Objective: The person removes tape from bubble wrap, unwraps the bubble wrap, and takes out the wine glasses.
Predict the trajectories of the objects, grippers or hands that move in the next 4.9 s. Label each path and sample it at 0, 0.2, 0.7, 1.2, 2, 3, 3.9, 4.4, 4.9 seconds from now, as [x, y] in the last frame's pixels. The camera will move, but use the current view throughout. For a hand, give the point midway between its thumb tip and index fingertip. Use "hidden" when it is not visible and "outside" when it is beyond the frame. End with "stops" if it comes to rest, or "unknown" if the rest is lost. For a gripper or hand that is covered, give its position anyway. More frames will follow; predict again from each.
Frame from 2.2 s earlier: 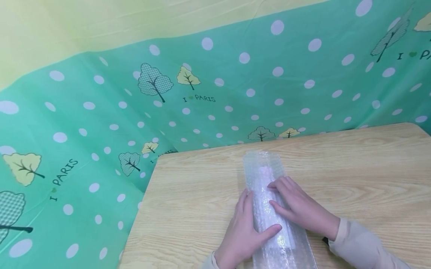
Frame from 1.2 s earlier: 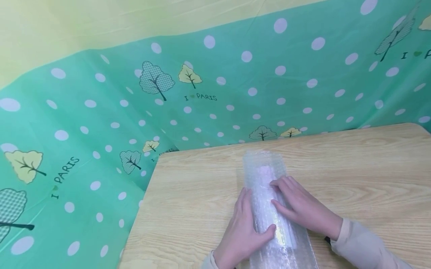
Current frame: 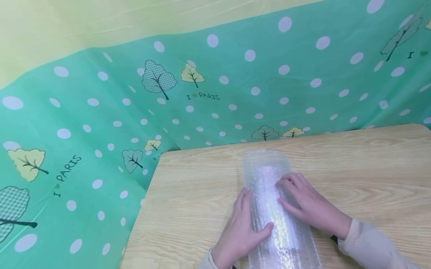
left hand: [261, 207] [260, 207] [257, 205] [252, 203] [251, 201] [247, 204] [242, 207] [239, 207] [238, 209]
right hand: [277, 194] [277, 191] [278, 193] [277, 193] [283, 194] [290, 196] [302, 194] [306, 193] [312, 193]

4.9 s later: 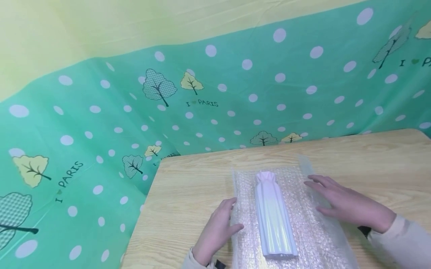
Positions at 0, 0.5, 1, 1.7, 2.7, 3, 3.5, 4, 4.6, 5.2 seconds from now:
left hand: [237, 213] [235, 213] [233, 214] [229, 213] [218, 205] [210, 202] [205, 199] [212, 197] [222, 196] [235, 189]
right hand: [310, 197] [313, 197] [320, 196] [331, 193] [336, 192] [336, 190] [332, 186] [322, 185] [307, 183] [292, 179]

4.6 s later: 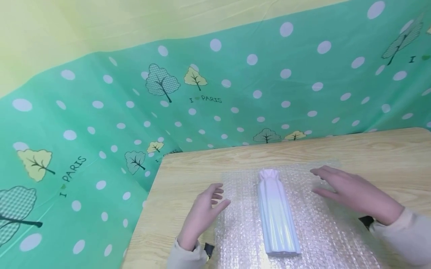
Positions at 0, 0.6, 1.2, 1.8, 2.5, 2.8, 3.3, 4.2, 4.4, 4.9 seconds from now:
left hand: [225, 193] [238, 187] [248, 189] [256, 194] [264, 202] [266, 203] stops
right hand: [311, 181] [296, 177] [287, 179] [282, 183] [276, 187] stops

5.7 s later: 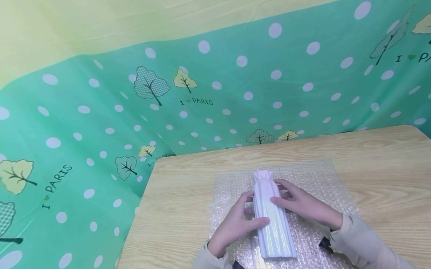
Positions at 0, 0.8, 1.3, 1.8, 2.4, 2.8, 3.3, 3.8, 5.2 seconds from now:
white ribbed vase: [272, 214] [272, 214] [273, 211] [273, 208] [274, 204] [273, 198] [273, 197] [271, 194] [270, 191]
left hand: [262, 206] [261, 206] [261, 203] [261, 202] [263, 201] [263, 199] [262, 198] [261, 198] [259, 200]
right hand: [271, 190] [272, 188] [273, 184] [275, 182] [278, 181] [277, 179] [277, 180] [276, 182] [277, 192]

